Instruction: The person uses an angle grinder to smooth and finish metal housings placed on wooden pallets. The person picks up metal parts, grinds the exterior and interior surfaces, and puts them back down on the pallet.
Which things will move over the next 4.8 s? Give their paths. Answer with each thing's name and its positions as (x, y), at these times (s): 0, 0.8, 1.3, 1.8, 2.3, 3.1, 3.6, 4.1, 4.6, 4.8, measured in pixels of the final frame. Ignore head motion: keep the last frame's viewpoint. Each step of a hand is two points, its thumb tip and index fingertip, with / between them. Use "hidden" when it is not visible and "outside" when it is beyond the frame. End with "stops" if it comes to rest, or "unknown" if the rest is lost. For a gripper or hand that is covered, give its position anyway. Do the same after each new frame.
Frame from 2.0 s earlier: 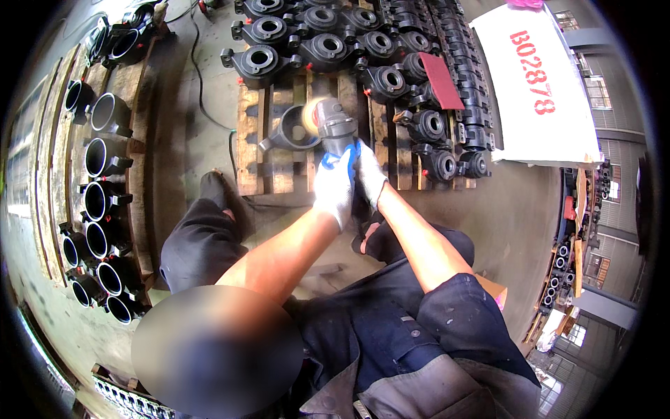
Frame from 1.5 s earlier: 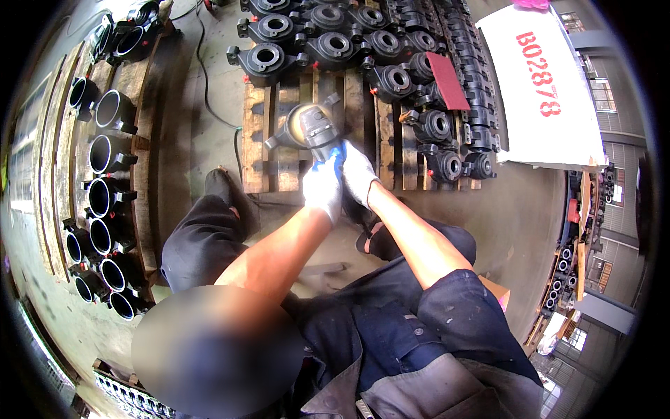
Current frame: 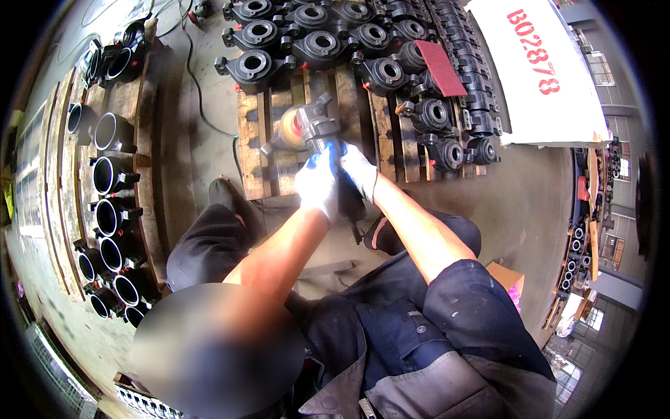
angle grinder with wire cup brush: (326, 142) (343, 140) (323, 146) (328, 150) (344, 165) (329, 143) (372, 136) (412, 139) (482, 140) (496, 158)
black metal housing with red cap: (283, 132) (283, 132) (283, 132) (283, 132) (283, 132) (283, 132) (283, 132) (283, 132) (305, 129) (294, 127)
left hand: (329, 147)/(336, 155) (352, 150)/(353, 157) (334, 157)/(335, 154) (336, 157)/(341, 156) (356, 173)/(358, 179) (339, 148)/(341, 159) (349, 140)/(365, 143) (389, 140)/(401, 134) (287, 147)/(265, 125) (273, 154)/(251, 133)
right hand: (323, 151)/(318, 147) (352, 138)/(338, 136) (329, 150)/(321, 141) (328, 160)/(330, 142) (346, 170)/(336, 161) (332, 147)/(326, 149) (358, 151)/(353, 137) (412, 151)/(403, 130) (497, 137)/(473, 118) (511, 150)/(491, 129)

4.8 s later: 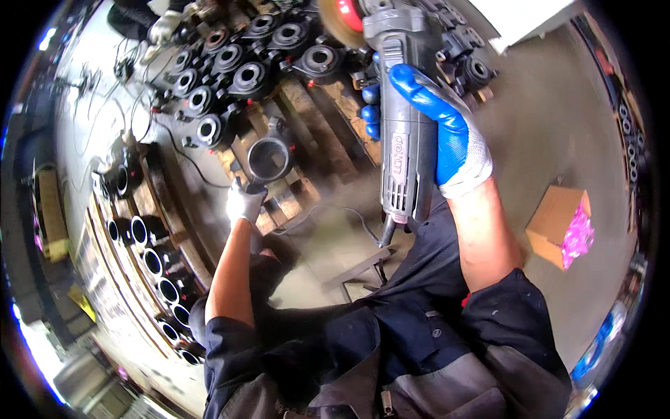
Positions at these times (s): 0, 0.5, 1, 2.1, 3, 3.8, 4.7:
angle grinder with wire cup brush: (406, 100) (420, 92) (417, 95) (441, 105) (432, 115) (360, 147) (331, 140)
black metal housing with red cap: (270, 158) (272, 155) (265, 162) (272, 145) (299, 174) (287, 175) (287, 175)
left hand: (266, 189)/(242, 180) (266, 188)/(270, 189) (264, 195)/(266, 195) (292, 152)/(243, 141) (297, 190)/(290, 149) (341, 175)/(352, 152) (324, 142)/(340, 147)
right hand: (411, 79)/(385, 68) (422, 74)/(399, 65) (422, 81)/(397, 74) (448, 81)/(417, 69) (430, 86)/(407, 76) (368, 169)/(354, 146) (348, 173)/(338, 149)

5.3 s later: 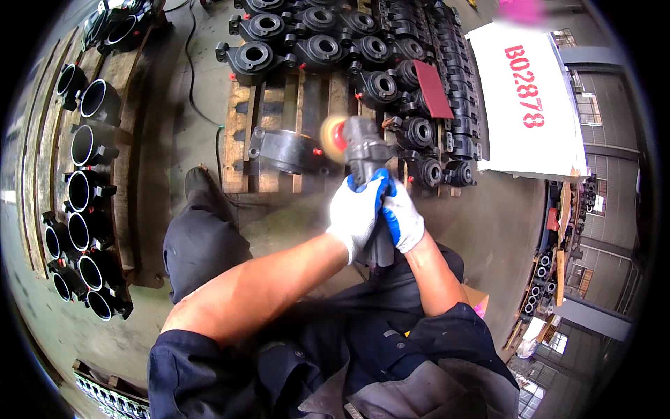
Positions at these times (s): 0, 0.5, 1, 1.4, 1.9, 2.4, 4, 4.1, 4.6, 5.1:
angle grinder with wire cup brush: (367, 168) (339, 170) (327, 167) (336, 167) (315, 145) (339, 153) (359, 173) (371, 168) (400, 175) (411, 176)
left hand: (384, 173)/(381, 179) (352, 172)/(351, 187) (340, 170)/(343, 184) (345, 166)/(351, 182) (321, 135)/(341, 150) (351, 143)/(362, 160) (358, 174)/(358, 177) (366, 178)/(365, 173) (395, 185)/(388, 168) (389, 172)/(396, 178)
right hand: (375, 193)/(367, 174) (348, 176)/(334, 175) (332, 176)/(326, 168) (341, 173)/(330, 173) (319, 155)/(314, 157) (342, 166)/(333, 163) (354, 181)/(346, 172) (364, 180)/(360, 165) (398, 183)/(392, 170) (409, 181)/(402, 170)

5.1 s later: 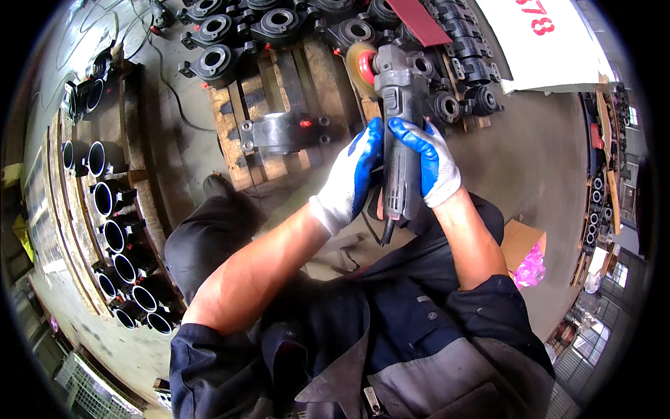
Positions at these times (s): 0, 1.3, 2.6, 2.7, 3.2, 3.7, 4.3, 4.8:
angle grinder with wire cup brush: (402, 120) (393, 129) (472, 129) (468, 123) (463, 116) (467, 119) (457, 121) (456, 120)
black metal housing with red cap: (285, 133) (285, 133) (280, 109) (276, 103) (275, 96) (282, 114) (268, 103) (272, 102)
left hand: (370, 124)/(390, 127) (384, 153)/(391, 138) (270, 119)/(260, 101) (267, 108)/(257, 95) (254, 123)/(249, 108) (246, 136)/(243, 137) (228, 109)/(231, 114) (205, 116)/(222, 116)
right hand: (398, 127)/(390, 116) (391, 148)/(377, 128) (489, 118)/(456, 99) (484, 114)/(452, 97) (476, 112)/(447, 102) (477, 118)/(448, 101) (464, 119)/(442, 107) (465, 119)/(438, 109)

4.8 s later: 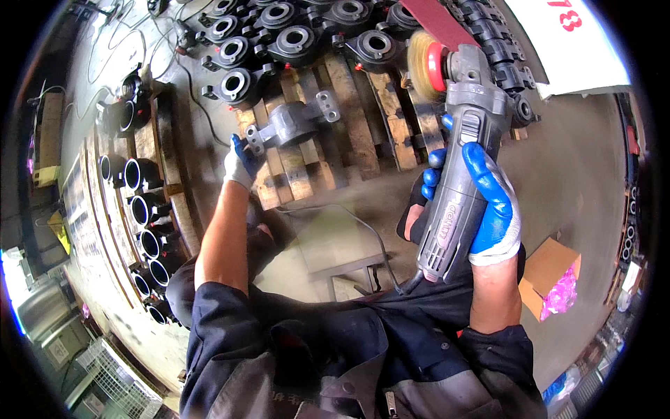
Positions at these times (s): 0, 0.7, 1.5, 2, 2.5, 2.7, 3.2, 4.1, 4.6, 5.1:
angle grinder with wire cup brush: (465, 155) (469, 166) (465, 173) (452, 160) (450, 150) (451, 163) (390, 138) (358, 98) (347, 116) (345, 106)
black metal housing with red cap: (293, 123) (290, 123) (290, 123) (291, 124) (300, 153) (296, 186) (314, 193) (387, 205) (389, 192) (361, 191)
left hand: (230, 138)/(248, 137) (250, 165)/(254, 166) (294, 190)/(281, 181) (269, 150)/(258, 114) (285, 189)/(285, 187) (298, 257)/(302, 249) (290, 311)/(337, 258) (350, 306)/(352, 251) (349, 295)/(349, 250) (328, 324)/(351, 274)
right hand: (474, 156)/(447, 140) (481, 157)/(452, 132) (466, 155)/(443, 138) (462, 154)/(440, 141) (463, 143)/(439, 124) (454, 147)/(439, 138) (387, 141)/(385, 138) (413, 164)/(406, 160) (419, 165)/(413, 162) (422, 170)/(418, 168)

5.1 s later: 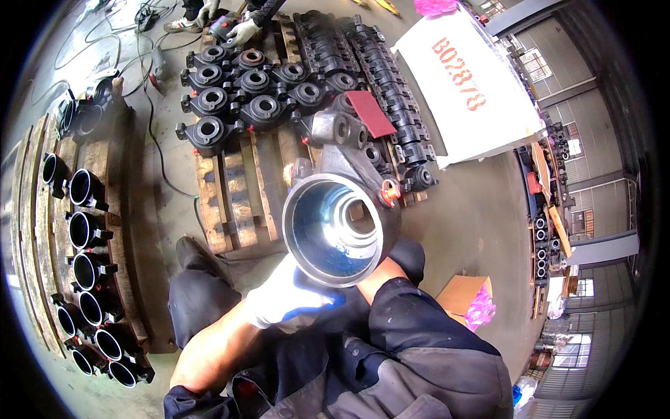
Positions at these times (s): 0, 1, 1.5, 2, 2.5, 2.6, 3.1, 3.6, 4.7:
angle grinder with wire cup brush: (300, 170) hidden hidden hidden hidden hidden (312, 192) stops
black metal housing with red cap: (340, 215) (330, 215) (346, 233) (362, 241) (368, 222) (366, 224) (301, 223) (235, 205) (252, 200)
left hand: (336, 299)/(343, 264) (305, 311)/(350, 274) (331, 310)/(349, 271) (324, 252)/(348, 256) (347, 284)/(352, 249) (351, 279)/(355, 243) (291, 276)/(292, 257) (208, 220)/(205, 218) (307, 281)/(312, 254)
right hand: (354, 222)/(348, 223) (360, 150)/(336, 143) (368, 165)/(344, 150) (385, 189)/(366, 169) (385, 171)/(373, 156) (383, 173)/(371, 157) (418, 173)/(407, 148) (424, 176)/(416, 154) (413, 169)/(397, 154)

